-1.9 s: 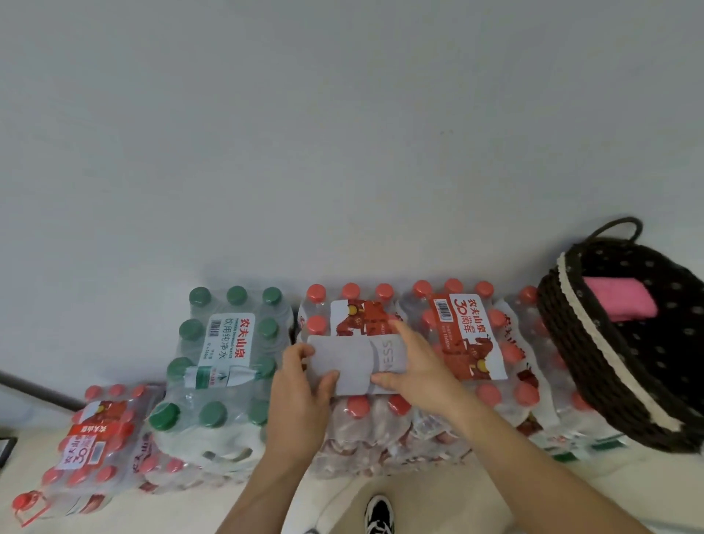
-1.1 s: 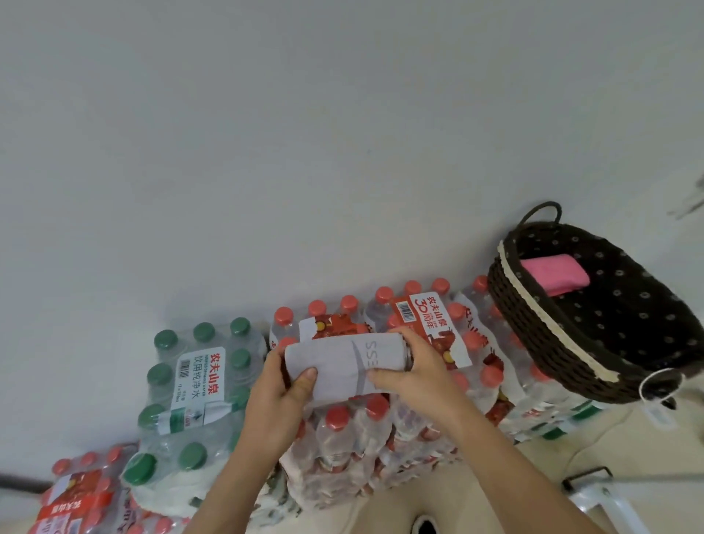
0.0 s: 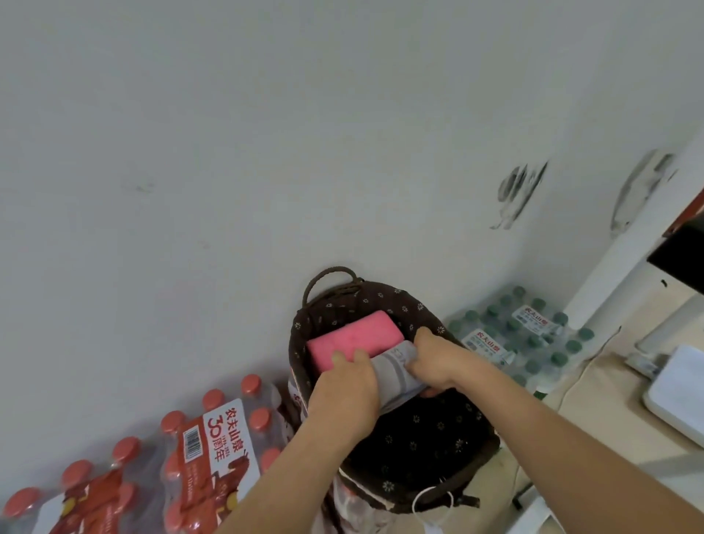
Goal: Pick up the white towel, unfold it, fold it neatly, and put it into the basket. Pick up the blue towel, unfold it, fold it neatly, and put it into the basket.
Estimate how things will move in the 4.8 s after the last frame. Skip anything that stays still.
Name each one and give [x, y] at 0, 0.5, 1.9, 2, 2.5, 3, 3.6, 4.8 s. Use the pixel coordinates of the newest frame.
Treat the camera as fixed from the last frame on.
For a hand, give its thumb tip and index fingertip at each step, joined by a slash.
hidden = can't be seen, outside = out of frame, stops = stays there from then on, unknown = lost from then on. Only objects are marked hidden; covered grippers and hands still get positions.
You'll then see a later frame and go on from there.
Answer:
light grey-white towel: [395, 375] [397, 376] [366, 394] stops
left hand: [359, 386]/[357, 362] [388, 386]/[387, 357] [208, 458]/[201, 496] [113, 533]/outside unknown
right hand: [410, 364]/[417, 346] [415, 349]/[408, 334] [262, 404]/[260, 407] [179, 466]/[176, 463] outside unknown

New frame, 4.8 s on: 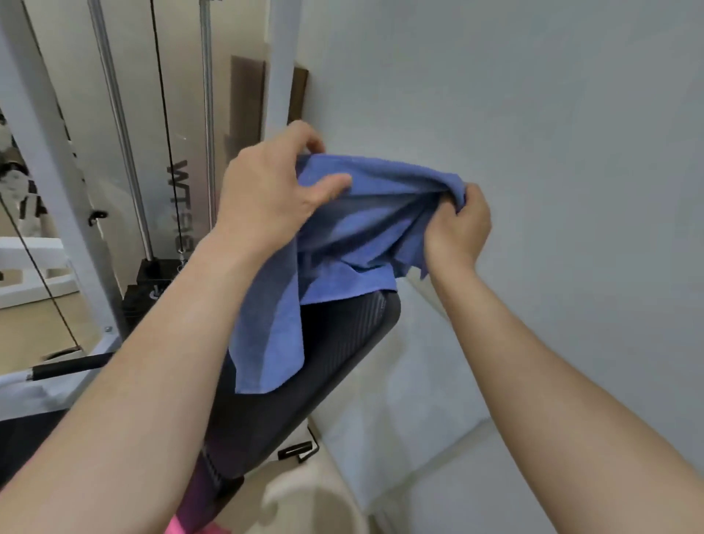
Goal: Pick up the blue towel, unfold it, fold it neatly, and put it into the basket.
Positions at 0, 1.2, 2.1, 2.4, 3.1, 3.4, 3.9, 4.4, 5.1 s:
blue towel: [341, 237] outside hidden hidden hidden hidden hidden hidden hidden
left hand: [342, 176]/[319, 154] outside outside outside unknown
right hand: [454, 201]/[446, 202] outside unknown

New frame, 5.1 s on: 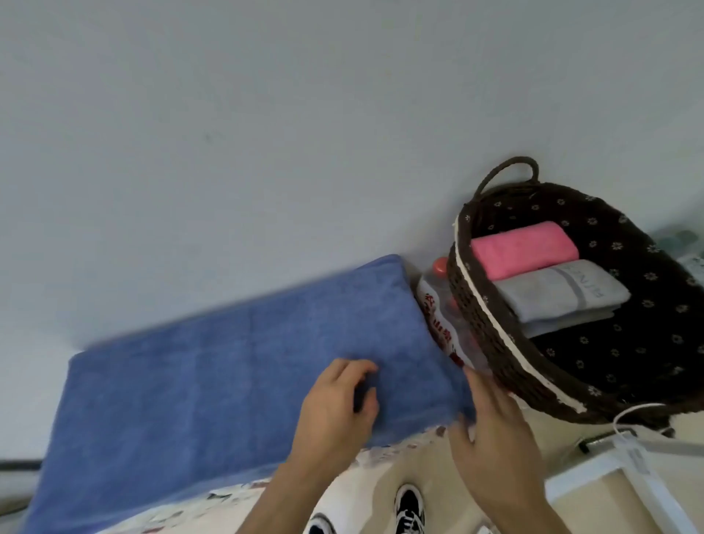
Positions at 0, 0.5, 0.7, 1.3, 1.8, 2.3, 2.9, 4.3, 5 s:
blue towel: [248, 391] [248, 391] [233, 391] [176, 425] [194, 410] [207, 409] [272, 380] [351, 364] [348, 405]
left hand: [371, 391]/[376, 372] [118, 483]/[106, 457] [22, 525]/[1, 512] outside outside/[30, 511] [21, 438]/[28, 457] [75, 336]/[70, 305] [290, 427]/[269, 390] [251, 516]/[259, 479]
right hand: [453, 420]/[459, 371] [244, 451]/[226, 412] [197, 507]/[171, 451] [126, 512]/[93, 478] outside/[94, 518] [23, 495]/[20, 478] [169, 410]/[157, 419] [454, 395]/[447, 396] [443, 480]/[447, 466]

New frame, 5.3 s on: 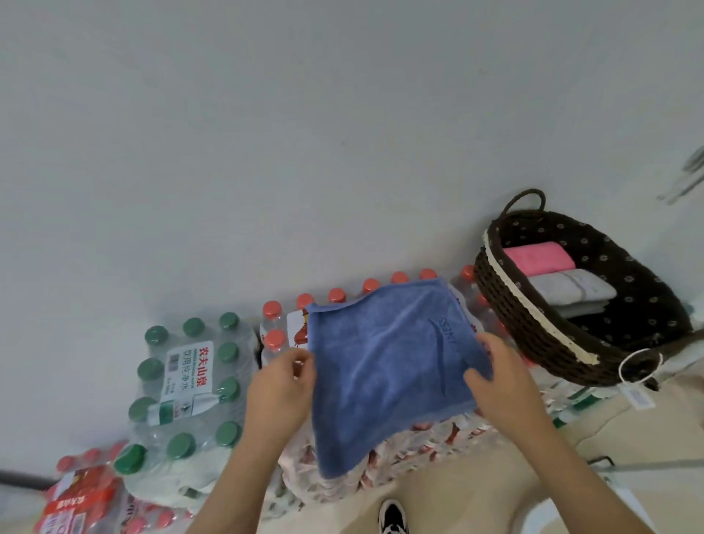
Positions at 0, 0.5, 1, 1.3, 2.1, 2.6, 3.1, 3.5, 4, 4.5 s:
blue towel: [391, 361] [390, 360] [392, 355] [392, 352] [383, 358] [388, 352] [385, 354] [404, 353] [403, 342] [409, 334]
left hand: [309, 351]/[315, 363] [311, 296]/[311, 306] [305, 302]/[317, 296] [302, 301]/[315, 301] [301, 323]/[313, 302] [304, 296]/[310, 304] [300, 298]/[309, 295] [424, 275]/[424, 274] [423, 275]/[430, 274] [436, 264]/[441, 261]
right hand: [464, 368]/[466, 336] [408, 292]/[393, 263] [415, 281]/[401, 286] [388, 289]/[374, 282] [346, 295]/[334, 295] [382, 293]/[383, 290] [429, 281]/[432, 281] [441, 296]/[440, 303] [438, 289]/[435, 291] [433, 268]/[431, 266]

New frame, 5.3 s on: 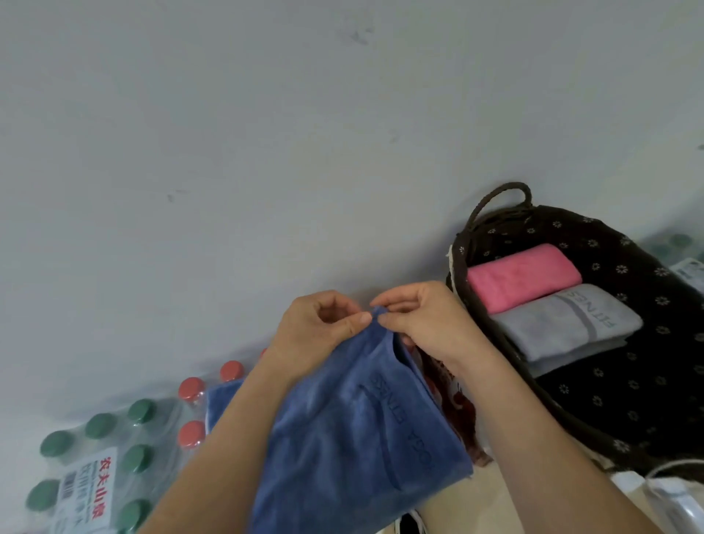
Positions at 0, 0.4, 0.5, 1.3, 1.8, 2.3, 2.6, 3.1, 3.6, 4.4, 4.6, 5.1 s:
blue towel: [347, 435] [334, 451] [333, 457] [238, 527] outside [106, 398] [274, 460] [281, 473] [276, 483] [238, 471] [242, 461] [241, 454]
left hand: [370, 315]/[362, 318] [276, 399]/[266, 394] [261, 401]/[262, 395] [20, 451]/outside outside outside outside outside outside [254, 503]/[254, 519] [258, 505]/[255, 516] [263, 483]/[268, 458]
right hand: [381, 318]/[370, 306] [394, 306]/[381, 307] [398, 308]/[384, 311] [437, 319]/[415, 316] [380, 310]/[358, 316] [405, 315]/[388, 327] [440, 501]/[420, 505] [423, 514]/[434, 524] [406, 509]/[412, 500] [272, 499]/[226, 530] [278, 487]/[240, 488] [254, 516]/[243, 503]

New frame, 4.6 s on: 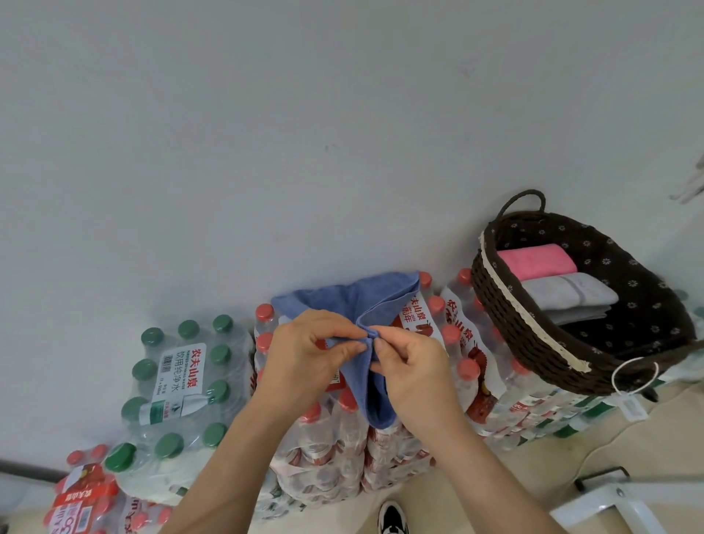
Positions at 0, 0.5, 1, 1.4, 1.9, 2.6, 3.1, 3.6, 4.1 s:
blue towel: [357, 310] [356, 307] [390, 297] [402, 305] [399, 247] [356, 252] [353, 328] stops
left hand: [362, 342]/[372, 333] [363, 334]/[374, 311] [379, 254]/[376, 251] [389, 232]/[377, 211] [355, 325]/[325, 344] [266, 278]/[283, 264] [269, 398]/[284, 370] [271, 353]/[281, 356] [267, 375]/[278, 356]
right hand: [375, 335]/[353, 328] [367, 339]/[353, 339] [379, 258]/[373, 245] [413, 144]/[387, 147] [465, 89]/[442, 82] [448, 212]/[432, 211] [452, 345]/[442, 334] [413, 359]/[410, 345] [406, 338]/[411, 348]

